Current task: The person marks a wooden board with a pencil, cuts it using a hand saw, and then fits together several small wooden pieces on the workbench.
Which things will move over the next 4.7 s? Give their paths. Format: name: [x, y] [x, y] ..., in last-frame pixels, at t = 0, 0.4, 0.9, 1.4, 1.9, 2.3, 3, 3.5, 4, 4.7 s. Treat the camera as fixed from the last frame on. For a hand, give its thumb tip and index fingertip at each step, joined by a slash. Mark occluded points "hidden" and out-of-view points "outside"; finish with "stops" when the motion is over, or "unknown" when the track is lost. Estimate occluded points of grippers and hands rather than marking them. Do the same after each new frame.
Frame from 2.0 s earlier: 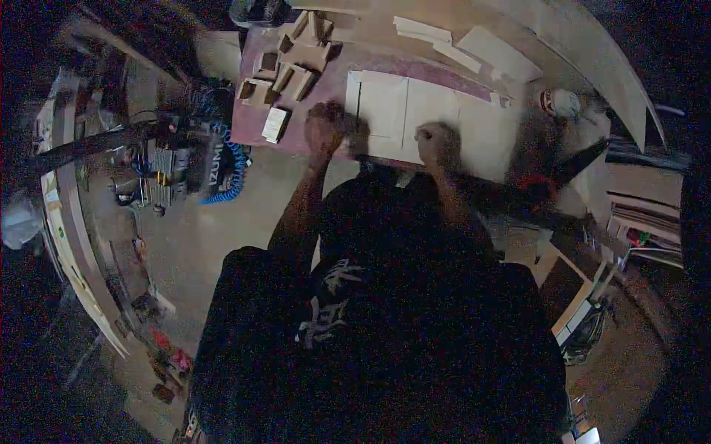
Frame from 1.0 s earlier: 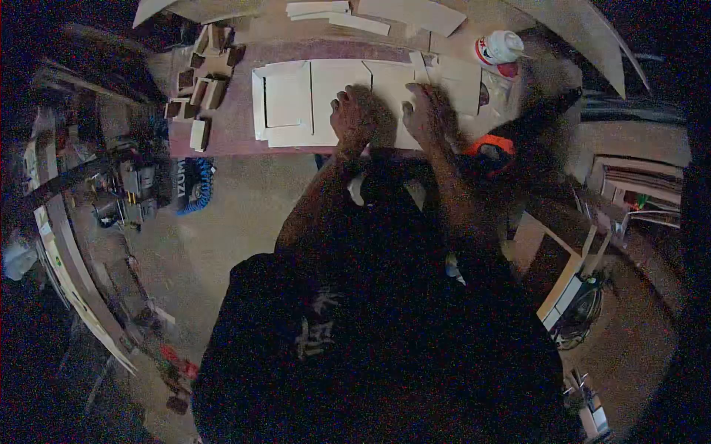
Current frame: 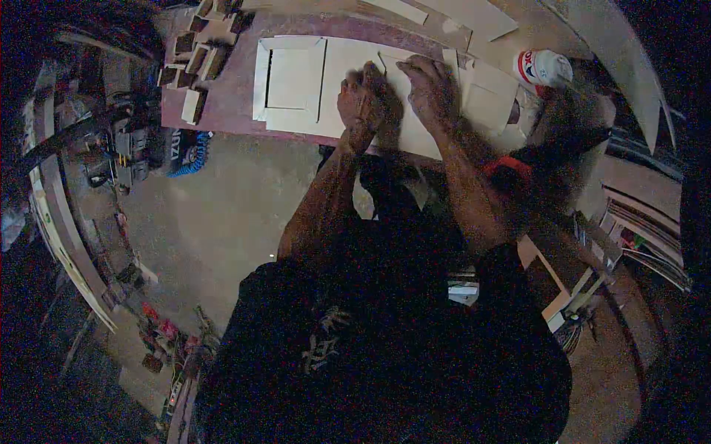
left hand: [383, 94]/[367, 66] [385, 91]/[368, 66] [389, 89]/[369, 69] [392, 87]/[373, 70] [388, 92]/[366, 63] [389, 87]/[365, 62] [392, 76]/[365, 54] [388, 81]/[366, 54] [381, 84]/[376, 66] [371, 85]/[384, 53]
right hand: [418, 82]/[403, 65] [416, 82]/[403, 66] [416, 80]/[404, 64] [389, 134]/[391, 125] [409, 87]/[410, 65] [404, 75]/[400, 56] [406, 65]/[401, 47] [403, 66]/[402, 45] [398, 63]/[402, 42] [477, 120]/[483, 118]

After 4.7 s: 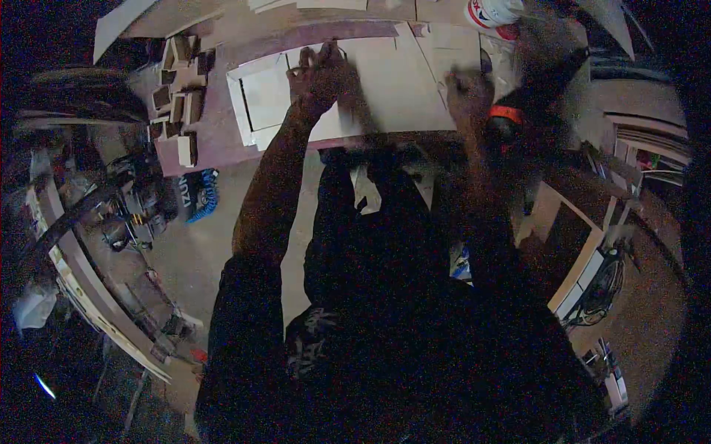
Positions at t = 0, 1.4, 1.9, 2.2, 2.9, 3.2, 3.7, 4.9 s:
short wooden strip: [331, 3] [331, 3] outside [311, 0] [397, 131] [402, 136] [395, 135] [388, 141]
left hand: [339, 81]/[340, 48] [340, 81]/[336, 51] [341, 84]/[338, 56] [341, 79]/[334, 60] [346, 93]/[329, 86] [357, 95]/[337, 84] [355, 94]/[344, 81] [348, 92]/[341, 85]
right hand: [449, 80]/[453, 76] [366, 82]/[378, 79] [349, 15]/outside [349, 16]/[347, 2] [409, 128]/[403, 114] [410, 125]/[404, 111] [402, 137]/[394, 120] [399, 133]/[385, 121]

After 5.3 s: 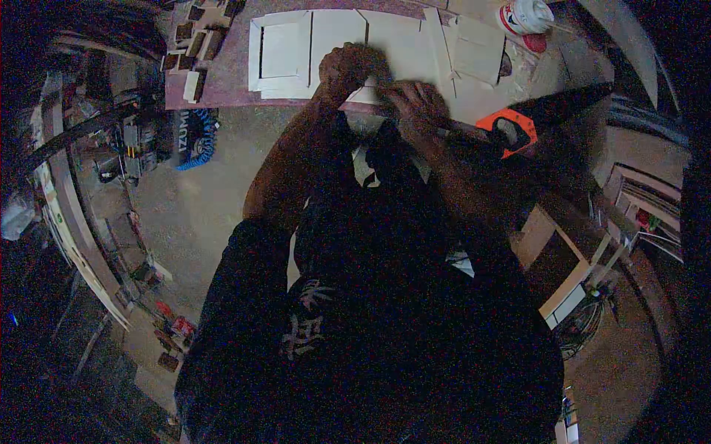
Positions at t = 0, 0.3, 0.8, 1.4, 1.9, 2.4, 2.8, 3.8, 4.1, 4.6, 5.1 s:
left hand: [364, 62]/[360, 53] [366, 63]/[359, 53] [341, 81]/[332, 75] [349, 107]/[346, 96] [348, 112]/[343, 97] [348, 113]/[344, 96] [349, 111]/[342, 93] [354, 115]/[343, 93] [349, 114]/[334, 91] [352, 114]/[341, 104] [347, 111]/[341, 101]
right hand: [405, 109]/[391, 91] [403, 108]/[390, 93] [406, 109]/[409, 86] [409, 113]/[417, 91] [412, 113]/[418, 91] [411, 114]/[417, 93] [411, 114]/[417, 92] [413, 114]/[418, 92] [413, 110]/[422, 93] [363, 67]/[378, 64] [358, 71]/[386, 59]

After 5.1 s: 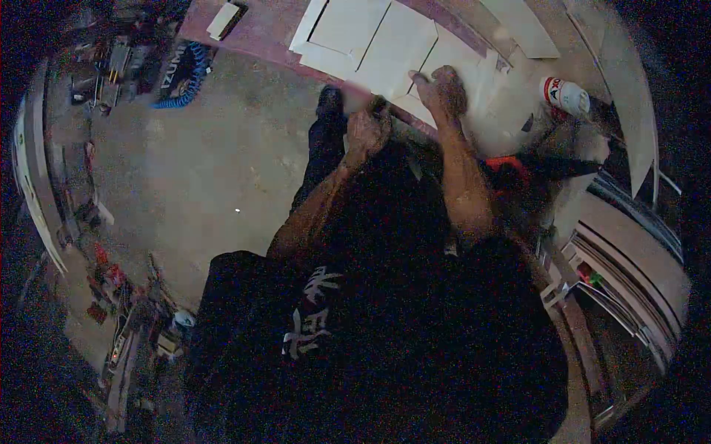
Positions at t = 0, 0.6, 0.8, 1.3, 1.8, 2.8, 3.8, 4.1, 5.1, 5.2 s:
left hand: [387, 111]/[381, 98] [401, 113]/[396, 86] [397, 113]/[391, 91] [386, 110]/[380, 108] [398, 85]/[391, 75] [428, 44]/[423, 30] [443, 36]/[441, 22] [435, 39]/[437, 22] stops
right hand: [409, 77]/[436, 76] [408, 79]/[434, 82] [409, 78]/[435, 80] [409, 77]/[435, 86] [417, 73]/[440, 78] [428, 78]/[438, 72] [458, 51]/[466, 36] [452, 47]/[459, 33] [461, 84]/[466, 82] [459, 102]/[465, 104]

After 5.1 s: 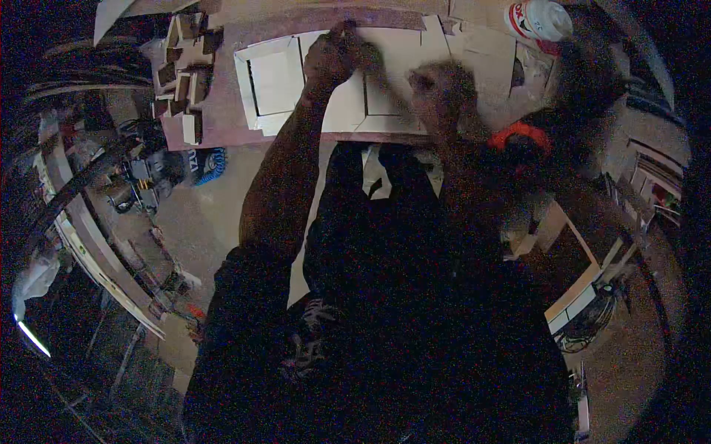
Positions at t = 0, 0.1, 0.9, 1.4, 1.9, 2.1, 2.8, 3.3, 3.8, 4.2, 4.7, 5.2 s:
right hand: [408, 78]/[414, 72] [414, 101]/[422, 99] [394, 134]/[387, 116] [389, 133]/[384, 114] [414, 134]/[416, 115] [426, 146]/[431, 127] [416, 135]/[421, 118] [419, 55]/[426, 50] [423, 49]/[429, 50] [421, 49]/[428, 51] [453, 81]/[460, 86] [446, 135]/[454, 137]

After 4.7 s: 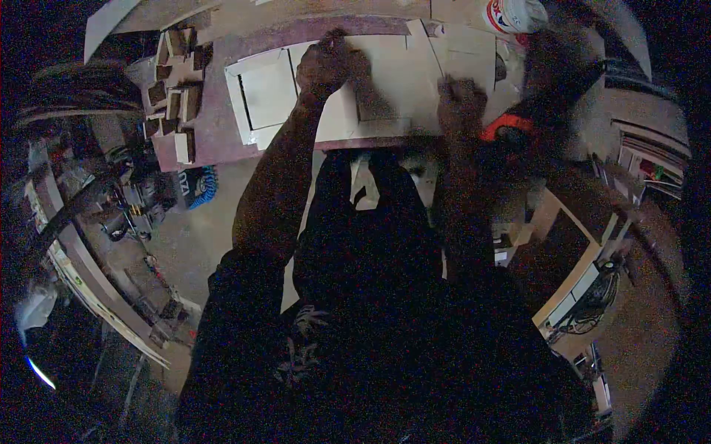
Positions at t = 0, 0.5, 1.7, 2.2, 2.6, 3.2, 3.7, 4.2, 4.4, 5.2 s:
wooden strip with mitered ends: [349, 90] [347, 91] [349, 86] [349, 85] [349, 86] [349, 85] [358, 74] [396, 72] [401, 71] [414, 81]
pencil: hidden hidden hidden hidden hidden hidden hidden [430, 119] [432, 119] [451, 131]
left hand: [350, 45]/[343, 34] [344, 48]/[331, 35] [355, 95]/[349, 68] [351, 98]/[342, 65] [349, 92]/[343, 61] [351, 92]/[339, 69] [361, 80]/[352, 78] [392, 67]/[400, 67] [398, 58]/[412, 52] [391, 51]/[425, 60]
right hand: [440, 80]/[447, 85] [438, 133]/[446, 134] [367, 124]/[374, 110] [362, 116]/[370, 104] [439, 114]/[448, 108] [444, 114]/[450, 110] [439, 115]/[446, 108] [424, 121]/[423, 115] [420, 125]/[423, 113] [433, 141]/[434, 124]

